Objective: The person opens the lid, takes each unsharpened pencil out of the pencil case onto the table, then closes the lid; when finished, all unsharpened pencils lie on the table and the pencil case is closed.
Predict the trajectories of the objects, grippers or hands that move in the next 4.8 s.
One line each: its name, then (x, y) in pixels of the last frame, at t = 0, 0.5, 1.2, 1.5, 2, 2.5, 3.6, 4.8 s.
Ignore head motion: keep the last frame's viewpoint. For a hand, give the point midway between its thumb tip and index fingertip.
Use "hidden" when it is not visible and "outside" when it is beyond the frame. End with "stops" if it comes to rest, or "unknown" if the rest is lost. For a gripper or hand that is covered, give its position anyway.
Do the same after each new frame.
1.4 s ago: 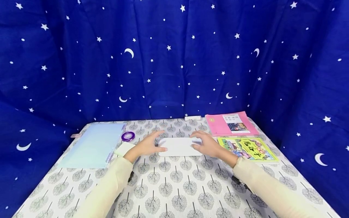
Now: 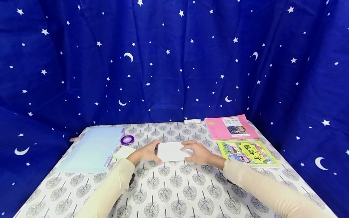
right hand: (188, 155) (188, 155) (188, 155) (188, 155) (191, 152) (200, 143) (204, 140) (201, 147)

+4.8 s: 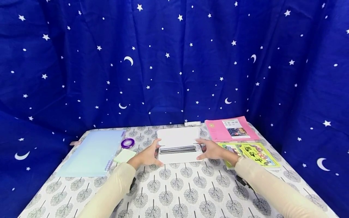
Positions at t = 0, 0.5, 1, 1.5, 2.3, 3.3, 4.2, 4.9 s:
right hand: (202, 149) (202, 150) (202, 146) (197, 148) (193, 149) (192, 151) (192, 148) (197, 155)

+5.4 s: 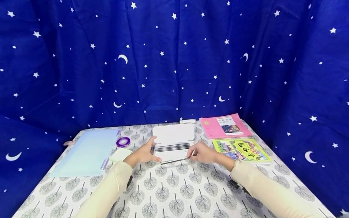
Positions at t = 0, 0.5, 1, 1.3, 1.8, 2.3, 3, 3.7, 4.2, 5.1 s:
black striped unsharpened pencil: (179, 160) (179, 165) stops
black striped unsharpened pencil: hidden hidden hidden hidden hidden hidden hidden (175, 148) (175, 148) (180, 160)
right hand: (195, 160) (193, 165) (192, 167) (192, 167) (191, 160) (186, 149) (186, 148) (186, 149) (189, 148) (192, 161)

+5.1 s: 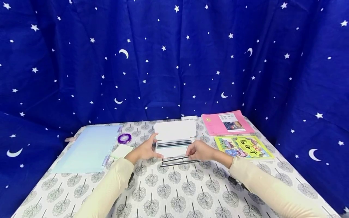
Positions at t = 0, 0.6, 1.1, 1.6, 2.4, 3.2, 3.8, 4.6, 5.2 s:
teal unsharpened pencil: hidden hidden hidden hidden hidden (176, 146) (177, 146) (182, 159) (181, 164)
right hand: (194, 158) (194, 161) (194, 161) (191, 157) (188, 147) (188, 147) (190, 145) (197, 159) (196, 164)

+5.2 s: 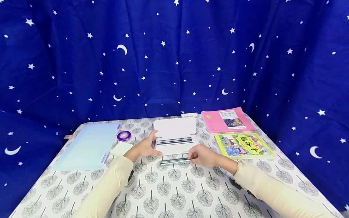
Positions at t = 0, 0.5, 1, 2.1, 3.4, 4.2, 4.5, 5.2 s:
dark unsharpened pencil: hidden hidden hidden (177, 143) (182, 161) (183, 164) stops
right hand: (196, 162) (195, 163) (193, 157) (187, 145) (198, 162) (196, 165) (196, 164) (185, 144)

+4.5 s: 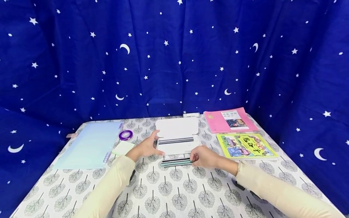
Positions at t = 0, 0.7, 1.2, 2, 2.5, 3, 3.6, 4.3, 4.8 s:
pink unsharpened pencil: hidden hidden hidden (178, 144) (179, 142) (183, 153) (184, 165) stops
right hand: (198, 165) (187, 144) (186, 145) (186, 144) (189, 144) (194, 155) (195, 166) (194, 166) (188, 149)

